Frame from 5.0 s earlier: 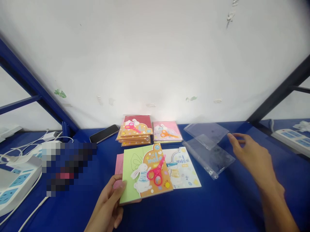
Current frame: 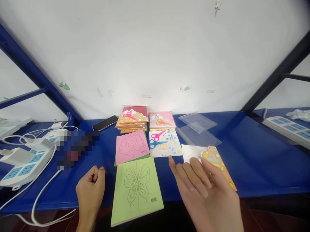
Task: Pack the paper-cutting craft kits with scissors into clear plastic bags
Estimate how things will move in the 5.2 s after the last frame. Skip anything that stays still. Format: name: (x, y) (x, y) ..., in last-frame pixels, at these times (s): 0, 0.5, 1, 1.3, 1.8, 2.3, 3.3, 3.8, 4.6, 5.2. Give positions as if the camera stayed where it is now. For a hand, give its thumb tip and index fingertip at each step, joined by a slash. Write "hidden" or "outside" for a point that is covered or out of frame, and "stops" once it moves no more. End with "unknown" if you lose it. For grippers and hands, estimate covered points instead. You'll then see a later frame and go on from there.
green butterfly paper stack: (137, 188) (137, 188) (137, 188) (137, 188) (137, 188) (143, 193) (174, 203) (169, 193) (157, 167) (153, 164)
orange rabbit cover card: (211, 164) (211, 164) (203, 165) (203, 164) (206, 176) (210, 189) (191, 211) (182, 199) (169, 171) (165, 166)
clear plastic bag: (199, 137) (199, 137) (199, 137) (199, 137) (199, 137) (199, 137) (199, 137) (199, 137) (199, 137) (196, 143)
left hand: (101, 167)/(92, 183) (103, 168)/(95, 185) (99, 171)/(92, 189) (99, 172)/(91, 191) (99, 191)/(101, 223) (124, 212)/(126, 223) (159, 217)/(159, 220) (155, 216)/(156, 199) (158, 177)/(148, 158) (156, 175)/(151, 166)
right hand: (204, 157)/(214, 191) (257, 175)/(251, 189) (210, 187)/(212, 165) (216, 183)/(218, 164) unknown

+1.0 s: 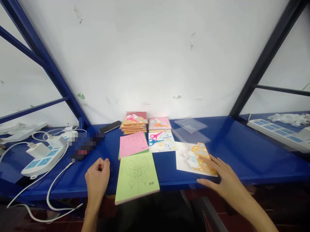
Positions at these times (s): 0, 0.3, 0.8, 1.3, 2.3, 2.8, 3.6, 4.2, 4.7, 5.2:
green butterfly paper stack: (137, 175) (137, 175) (137, 175) (143, 180) (170, 188) (165, 178) (155, 157) (152, 155) (169, 163) (152, 160)
orange rabbit cover card: (196, 159) (196, 158) (198, 166) (201, 176) (182, 188) (175, 179) (164, 157) (161, 155) (185, 162) (162, 158)
clear plastic bag: (191, 136) (191, 136) (191, 136) (191, 136) (191, 136) (191, 136) (191, 136) (190, 142) (202, 150) (198, 151)
left hand: (107, 160)/(101, 173) (107, 161)/(101, 174) (107, 174)/(107, 202) (127, 188)/(128, 203) (156, 192)/(157, 202) (153, 191)/(154, 184) (155, 160)/(148, 148) (154, 159)/(150, 155) (171, 165)/(163, 158) (155, 158)/(149, 154)

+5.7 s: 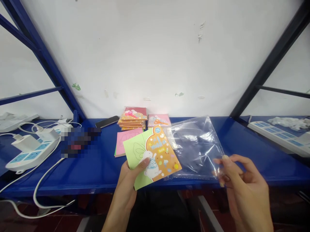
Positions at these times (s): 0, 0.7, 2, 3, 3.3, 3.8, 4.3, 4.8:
green butterfly paper stack: (151, 157) (149, 165) (151, 169) (150, 169) (151, 169) (145, 160) (162, 155) (163, 159)
orange rabbit cover card: (162, 155) (158, 164) (160, 170) (160, 171) (161, 170) (158, 160) (165, 167) (161, 168)
clear plastic bag: (194, 148) (192, 151) (193, 162) (190, 164) (187, 164) (177, 153) (165, 163) (163, 161)
left hand: (151, 158)/(147, 152) (149, 163)/(146, 158) (153, 169)/(149, 162) (151, 168)/(147, 161) (152, 168)/(148, 161) (149, 168)/(142, 161) (144, 160)/(140, 137) (150, 153)/(149, 150)
right hand: (221, 158)/(227, 161) (218, 158)/(223, 161) (208, 162)/(205, 153) (205, 161)/(200, 153) (200, 161)/(196, 155) (193, 161)/(206, 143) (178, 165)/(175, 159) (173, 155)/(170, 149)

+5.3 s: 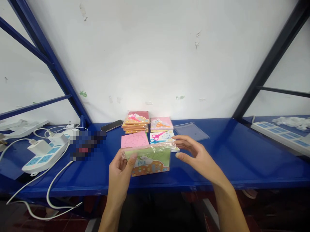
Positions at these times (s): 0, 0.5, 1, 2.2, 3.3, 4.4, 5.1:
green butterfly paper stack: (147, 160) (146, 158) (142, 162) (141, 158) (139, 159) (164, 180) (163, 180)
orange rabbit cover card: (148, 167) (146, 165) (141, 168) (141, 165) (138, 167) (165, 190) (165, 190)
pink scissors: (157, 136) (157, 136) (156, 135) (151, 138) (139, 164) (163, 183) (162, 183)
clear plastic bag: (149, 159) (147, 156) (143, 160) (142, 157) (139, 158) (164, 181) (164, 181)
left hand: (136, 153)/(135, 149) (135, 148)/(132, 147) (127, 149)/(128, 151) (132, 153)/(129, 144) (132, 155)/(129, 145) (146, 164)/(147, 160) (148, 164)/(154, 161)
right hand: (173, 155)/(171, 139) (169, 135)/(160, 133) (153, 139)/(152, 135) (157, 132)/(160, 134) (148, 149)/(145, 146) (168, 156)/(165, 157) (171, 157)/(166, 158)

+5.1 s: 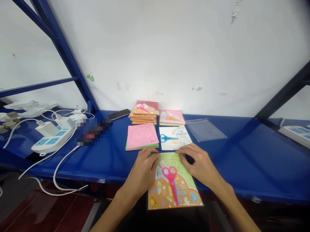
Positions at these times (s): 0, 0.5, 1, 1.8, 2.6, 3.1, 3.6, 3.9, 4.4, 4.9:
green butterfly paper stack: (172, 179) (173, 178) (173, 179) (173, 179) (172, 179) (172, 178) (180, 176) (161, 110) (144, 105) (146, 105)
orange rabbit cover card: (174, 189) (174, 190) (174, 191) (174, 192) (174, 191) (173, 190) (182, 187) (159, 116) (142, 107) (144, 108)
pink scissors: (171, 181) (172, 181) (172, 181) (172, 180) (171, 181) (171, 180) (179, 176) (160, 110) (145, 104) (146, 105)
clear plastic bag: (173, 180) (173, 179) (173, 180) (173, 180) (173, 180) (173, 179) (180, 177) (161, 111) (144, 105) (146, 106)
left hand: (156, 158)/(163, 156) (166, 167)/(170, 161) (166, 168)/(169, 159) (161, 166)/(167, 164) (155, 167)/(162, 166) (152, 162)/(158, 161) (128, 140)/(134, 143) (119, 136)/(124, 141) (121, 138)/(126, 143) (123, 138)/(126, 133)
right hand: (183, 154)/(177, 155) (183, 154)/(179, 157) (186, 156)/(177, 156) (183, 159)/(172, 158) (186, 160)/(174, 158) (208, 192)/(203, 210) (207, 182)/(201, 186) (180, 114)/(179, 119) (149, 107)/(149, 107) (159, 117)/(163, 126)

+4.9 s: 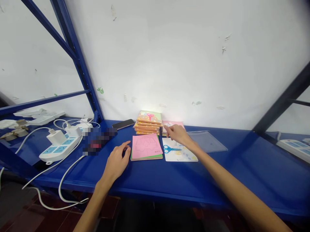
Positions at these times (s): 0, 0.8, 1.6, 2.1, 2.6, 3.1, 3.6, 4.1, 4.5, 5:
pink ambulance paper stack: (146, 147) (146, 147) (147, 146) (148, 145) (140, 146) (142, 147) (139, 146) (128, 141) (131, 142) (150, 153)
blue scissors: (170, 149) (170, 149) (170, 149) (170, 149) (170, 149) (170, 149) (169, 151) (155, 149) (155, 150) hidden
left hand: (130, 148)/(132, 143) (134, 137)/(135, 137) (135, 139)/(135, 137) (144, 145)/(140, 138) (138, 149)/(133, 140) (144, 152)/(139, 145) (140, 148)/(137, 143) (129, 144)/(127, 138) (132, 145)/(129, 139) (149, 153)/(145, 146)
right hand: (164, 128)/(167, 137) (159, 146)/(163, 148) (159, 146)/(163, 147) (159, 145)/(161, 147) (149, 147)/(150, 137) (148, 148)/(148, 139) (174, 146)/(174, 143) (160, 145)/(160, 144) (175, 138)/(173, 141) (186, 125)/(185, 129)

